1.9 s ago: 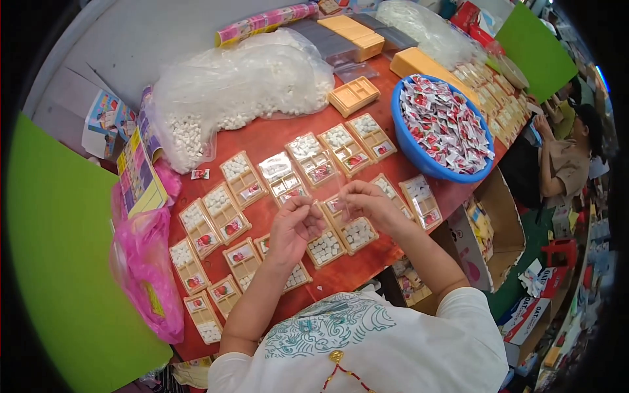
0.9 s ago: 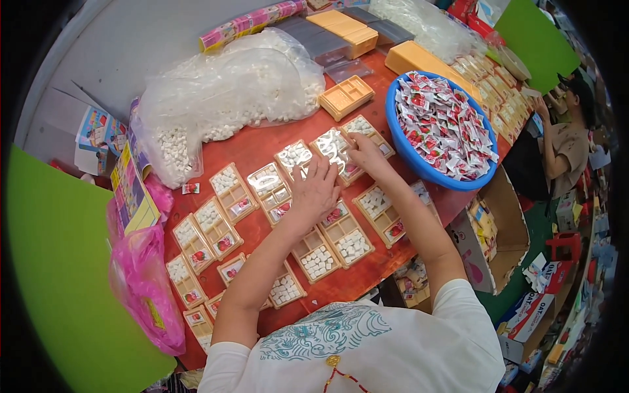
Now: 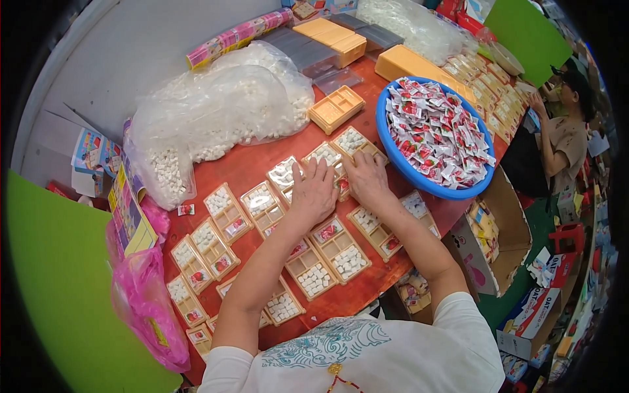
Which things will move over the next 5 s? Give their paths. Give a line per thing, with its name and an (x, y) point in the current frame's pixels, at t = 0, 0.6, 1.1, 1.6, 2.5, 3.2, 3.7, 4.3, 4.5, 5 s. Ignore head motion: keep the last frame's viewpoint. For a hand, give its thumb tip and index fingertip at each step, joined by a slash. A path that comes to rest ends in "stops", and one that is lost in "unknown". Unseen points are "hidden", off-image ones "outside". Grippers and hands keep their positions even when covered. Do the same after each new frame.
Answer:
orange compartment tray with white candies: (329, 169) (326, 167) (325, 165) (322, 167) (324, 167) (329, 168) (315, 167) (317, 166) (321, 165) (330, 167)
left hand: (335, 189)/(331, 165) (336, 190)/(325, 163) (333, 191)/(329, 165) (321, 203)/(317, 181) (313, 185)/(311, 168) (314, 166)/(316, 161) (300, 160)/(300, 157) (178, 166)/(168, 158) (255, 165)/(256, 150) (314, 169)/(315, 160)
right hand: (351, 174)/(349, 163) (341, 182)/(337, 164) (343, 177)/(342, 165) (321, 174)/(320, 151) (335, 160)/(330, 134) (342, 166)/(338, 139) (336, 167)/(326, 139) (337, 168)/(326, 139) (341, 168)/(332, 138) (345, 172)/(336, 142)

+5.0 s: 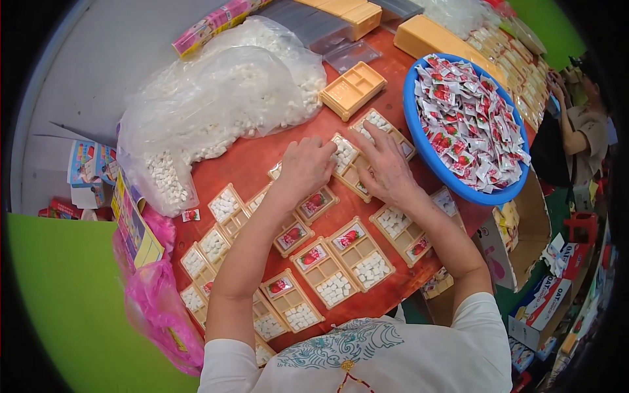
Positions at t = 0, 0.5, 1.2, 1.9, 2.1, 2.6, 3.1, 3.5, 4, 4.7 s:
stack of clear plastic lids: (352, 56) (352, 56) (352, 56) (352, 56) (352, 56) (352, 56) (352, 53) (358, 51) (330, 68) (333, 236)
left hand: (330, 162)/(331, 150) (328, 155)/(327, 151) (298, 144)/(298, 138) (151, 181)/(147, 174) (188, 172)/(182, 156) (343, 157)/(339, 129) (355, 180)/(352, 153) (354, 179)/(350, 150) (336, 136)/(330, 113) (342, 246)/(344, 186)
right hand: (367, 166)/(356, 132) (368, 166)/(356, 133) (357, 169)/(347, 136) (337, 180)/(332, 152) (337, 182)/(333, 152) (345, 143)/(340, 129) (332, 66)/(336, 66) (333, 48)/(340, 45) (342, 58)/(341, 60) (357, 272)/(352, 260)

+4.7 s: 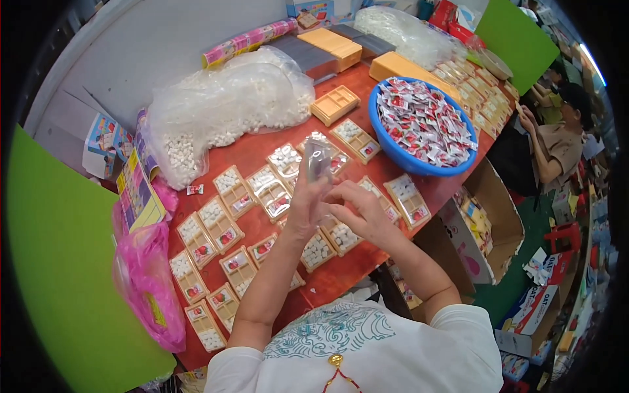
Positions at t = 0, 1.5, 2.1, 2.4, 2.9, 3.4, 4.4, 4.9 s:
stack of clear plastic lids: (316, 171) (323, 217) (322, 212) (320, 205) (348, 199) (407, 129) (414, 135) (414, 135)
clear plastic lid: hidden hidden hidden hidden (356, 225) (447, 206) (405, 228) (376, 200)
left hand: (323, 178)/(325, 150) (336, 225)/(324, 190) (333, 223)/(321, 188) (329, 220)/(322, 192) (355, 209)/(356, 186) (414, 149)/(415, 106) (397, 204)/(396, 175) (352, 179)/(346, 157)
right hand: (334, 209)/(330, 200) (335, 213)/(327, 214) (332, 211)/(325, 211) (327, 212)/(323, 213) (368, 198)/(363, 201) (466, 190)/(460, 190) (425, 224)/(419, 225) (534, 281)/(561, 276)

